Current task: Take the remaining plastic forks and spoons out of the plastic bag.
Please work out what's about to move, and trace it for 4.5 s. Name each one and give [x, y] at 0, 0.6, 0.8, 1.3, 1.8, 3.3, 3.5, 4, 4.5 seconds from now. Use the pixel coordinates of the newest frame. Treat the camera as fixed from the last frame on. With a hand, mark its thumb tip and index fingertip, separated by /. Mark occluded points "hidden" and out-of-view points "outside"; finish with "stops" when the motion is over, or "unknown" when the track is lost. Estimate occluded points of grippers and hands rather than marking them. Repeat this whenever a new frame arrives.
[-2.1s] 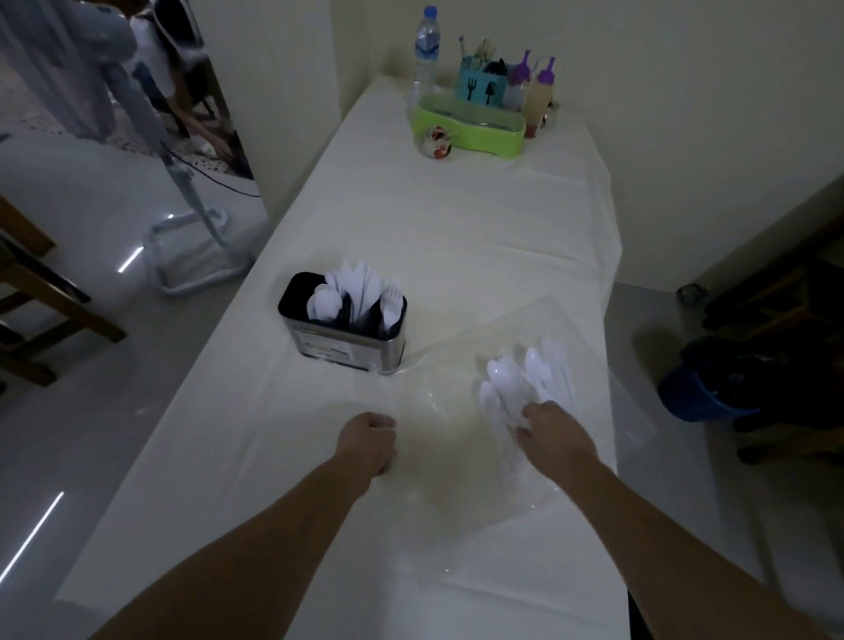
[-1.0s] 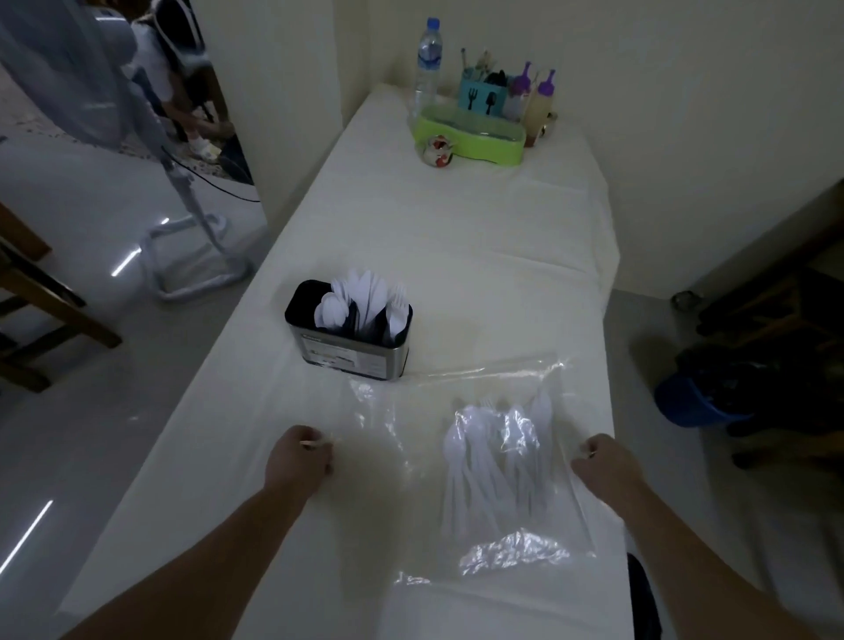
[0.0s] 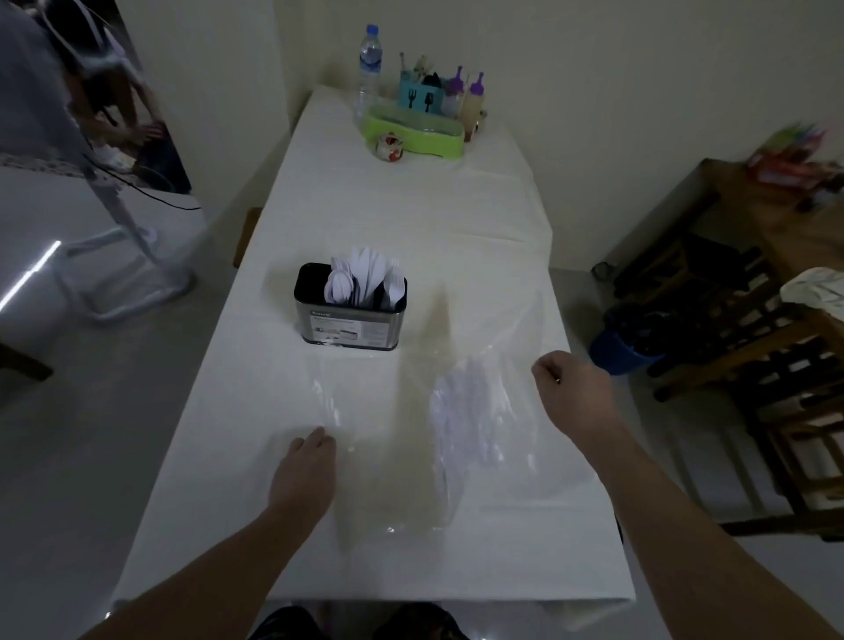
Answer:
clear plastic bag: [442, 429] [457, 398] [452, 399] [462, 411] [453, 428] [430, 436] [435, 435] [433, 433] [422, 426]
bunch of white plastic spoons and forks: [464, 422] [337, 452] [305, 450] [319, 448] [338, 448] [325, 422] stops
left hand: [312, 489]/[319, 468] [314, 465]/[327, 440] [315, 460]/[325, 440] [314, 463]/[327, 445] [315, 465]/[325, 451] [313, 450]/[337, 442] [326, 450]/[338, 444] [332, 468]/[329, 475] [333, 470]/[336, 471]
right hand: [542, 366]/[538, 380] [549, 314]/[545, 319] [546, 298]/[542, 300] [554, 311]/[554, 315] [560, 332]/[566, 340] [340, 453]/[339, 459] [343, 448]/[347, 462] [358, 465]/[360, 462] [387, 493]/[377, 469]

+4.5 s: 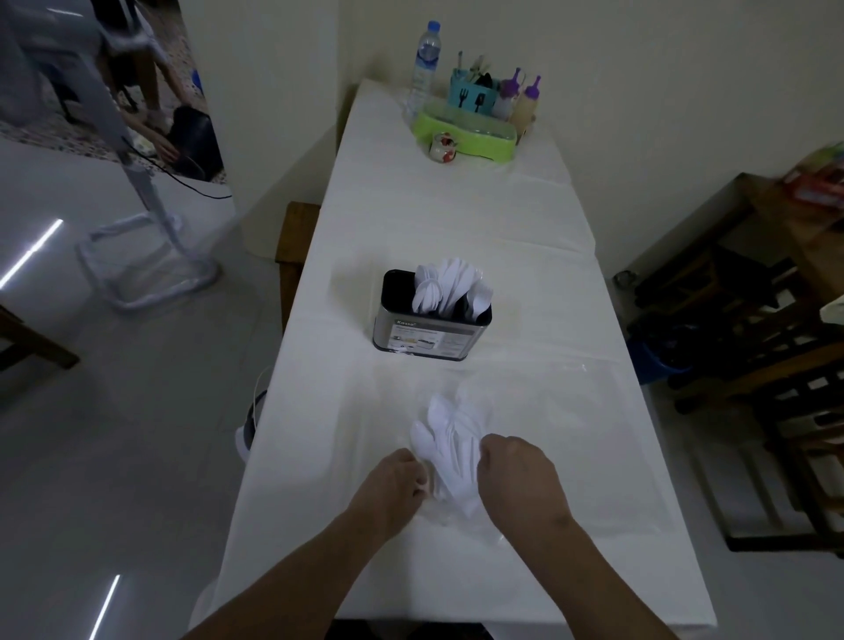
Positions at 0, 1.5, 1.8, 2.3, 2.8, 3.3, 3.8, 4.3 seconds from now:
bunch of white plastic spoons and forks: [450, 451] [452, 432] [448, 429] [443, 434] [437, 426] [421, 433] [427, 442] [417, 448]
left hand: [419, 485]/[420, 485] [462, 482]/[459, 488] [463, 471]/[459, 480] [439, 471]/[437, 478] [427, 464]/[427, 470] [450, 482]/[439, 489] [439, 482]/[442, 491] [421, 483]/[428, 495]
right hand: [495, 516]/[492, 492] [501, 448]/[501, 455] [499, 444]/[499, 452] [499, 441]/[500, 447] [489, 437]/[492, 443] [477, 439]/[483, 445] [475, 442]/[478, 453] [495, 531]/[500, 481]

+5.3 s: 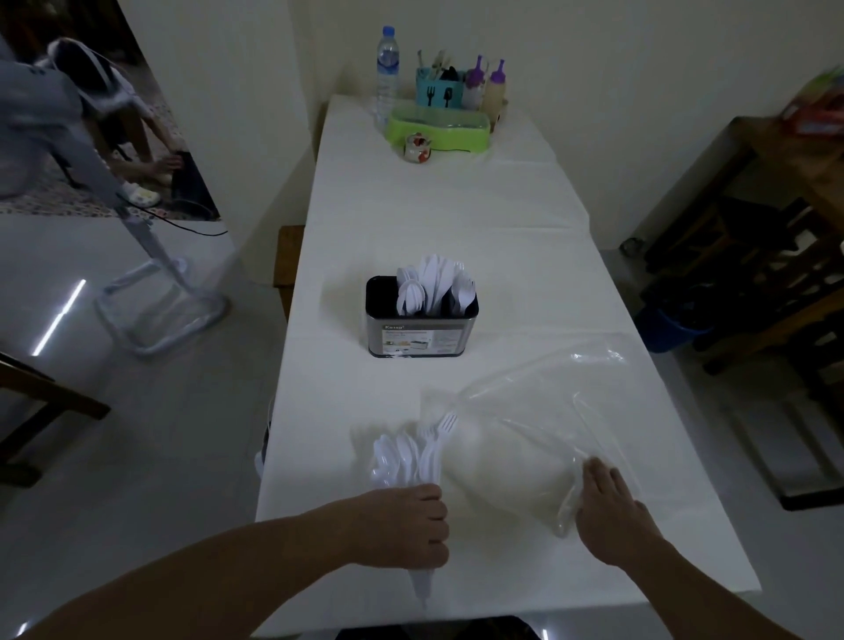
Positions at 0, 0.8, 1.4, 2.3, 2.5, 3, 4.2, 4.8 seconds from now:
clear plastic bag: [547, 429] [570, 447] [570, 447] [570, 447] [570, 447] [570, 447] [587, 444] [587, 356]
bunch of white plastic spoons and forks: [410, 483] [399, 474] [383, 451] [396, 429] [396, 427] [396, 436] [402, 444] [402, 444]
left hand: [447, 533]/[427, 545] [436, 517]/[417, 531] [405, 492]/[393, 504] [380, 475]/[422, 460] [376, 485]/[428, 462] [445, 451]/[446, 445] [482, 431]/[463, 430] [509, 428]/[511, 435]
right hand: [580, 504]/[588, 459] [550, 422]/[538, 395] [426, 448]/[416, 410] [419, 435]/[409, 413] [414, 444]/[406, 419] [470, 418]/[452, 398] [665, 395]/[684, 390] [644, 268]/[640, 274]

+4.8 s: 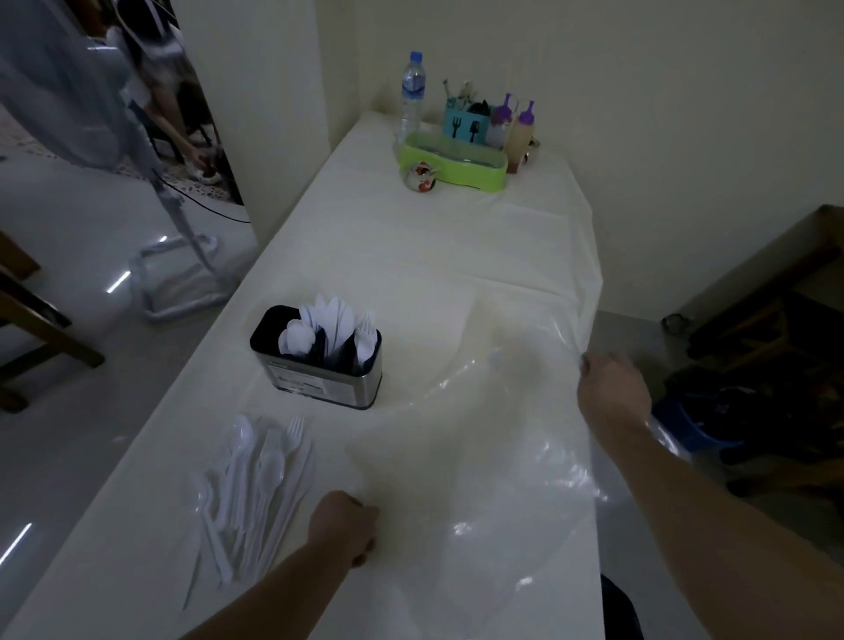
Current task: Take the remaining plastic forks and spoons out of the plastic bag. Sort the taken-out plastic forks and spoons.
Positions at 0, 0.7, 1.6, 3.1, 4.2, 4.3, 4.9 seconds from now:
clear plastic bag: [481, 455] [484, 402] [476, 392] stops
bunch of white plastic spoons and forks: [251, 499] [251, 499] [251, 499] [259, 491] [274, 477] stops
left hand: [373, 512]/[369, 522] [439, 491]/[448, 510] [249, 506]/[258, 514] [228, 510]/[232, 525] [203, 469]/[210, 470] [201, 470]/[209, 471] [199, 478]/[207, 479]
right hand: [593, 367]/[590, 372] [501, 319]/[503, 299] [312, 494]/[316, 496] [264, 537]/[260, 556] [266, 495]/[273, 505] [274, 495]/[277, 503] [280, 505]/[277, 516]

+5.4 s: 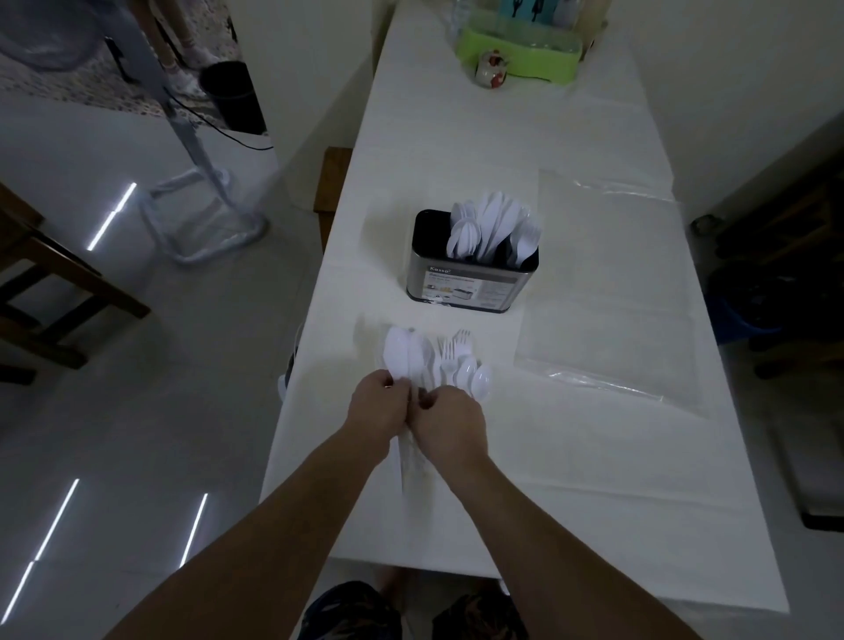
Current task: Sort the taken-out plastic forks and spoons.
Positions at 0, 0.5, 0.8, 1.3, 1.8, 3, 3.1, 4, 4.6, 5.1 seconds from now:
bunch of white plastic spoons and forks: [452, 380] [438, 383] [437, 382] [433, 381] [431, 381] [423, 387] [425, 388] [431, 387] stops
small bunch of white plastic cutlery: [400, 372] [370, 382] [368, 385] [359, 392] [348, 388] [334, 404] [334, 404] [343, 404] [350, 401] [351, 396]
left hand: [402, 386]/[411, 395] [380, 379]/[386, 386] [376, 383]/[383, 388] [366, 388]/[371, 392] [356, 383]/[361, 386] [341, 398]/[348, 402] [341, 398]/[348, 402] [349, 401]/[358, 408] [356, 401]/[364, 410] [357, 399]/[367, 410]
right hand: [410, 395]/[416, 424] [447, 413]/[441, 414] [433, 406]/[438, 404] [450, 413]/[455, 425] [423, 409]/[431, 407] [405, 432]/[416, 427] [412, 428]/[420, 438] [395, 445]/[401, 452] [427, 430]/[434, 434] [451, 414]/[458, 424]

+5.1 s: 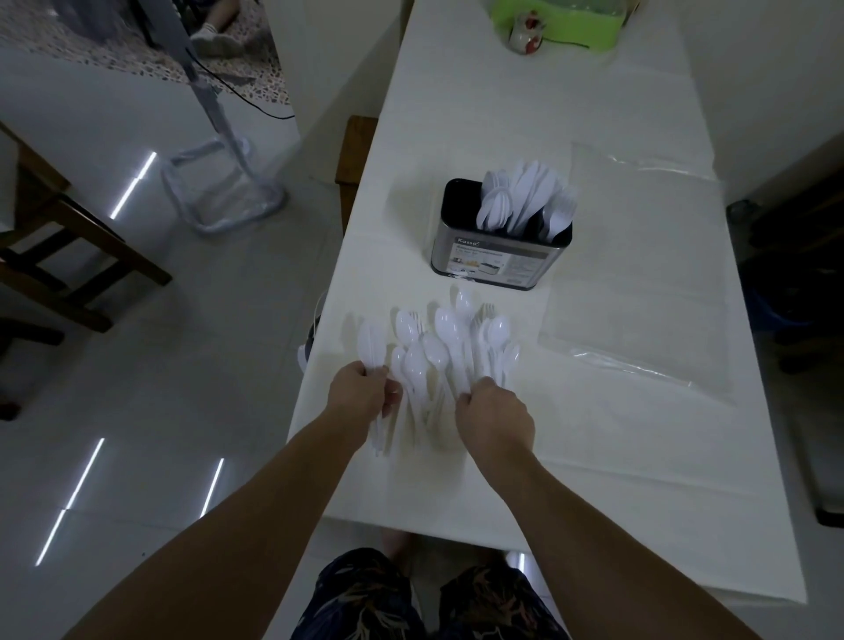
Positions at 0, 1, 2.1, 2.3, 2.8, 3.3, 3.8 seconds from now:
bunch of white plastic spoons and forks: [455, 356] [461, 357] [467, 353] [467, 353] [469, 355] [486, 357] [486, 357]
small bunch of white plastic cutlery: [373, 367] [375, 357] [380, 361] [376, 360] [375, 359] [377, 358] [388, 356]
white plastic utensil: hidden hidden hidden hidden hidden [433, 331] [443, 351]
left hand: [378, 369]/[388, 381] [383, 360]/[391, 367] [387, 362]/[395, 372] [386, 362]/[393, 371] [383, 362]/[392, 374] [386, 363]/[392, 374] [395, 353]/[401, 361]
right hand: [473, 389]/[479, 399] [467, 384]/[467, 403] [448, 382]/[450, 372] [457, 383]/[460, 380] [441, 381]/[442, 387] [444, 395]/[455, 409] [448, 391]/[441, 403]

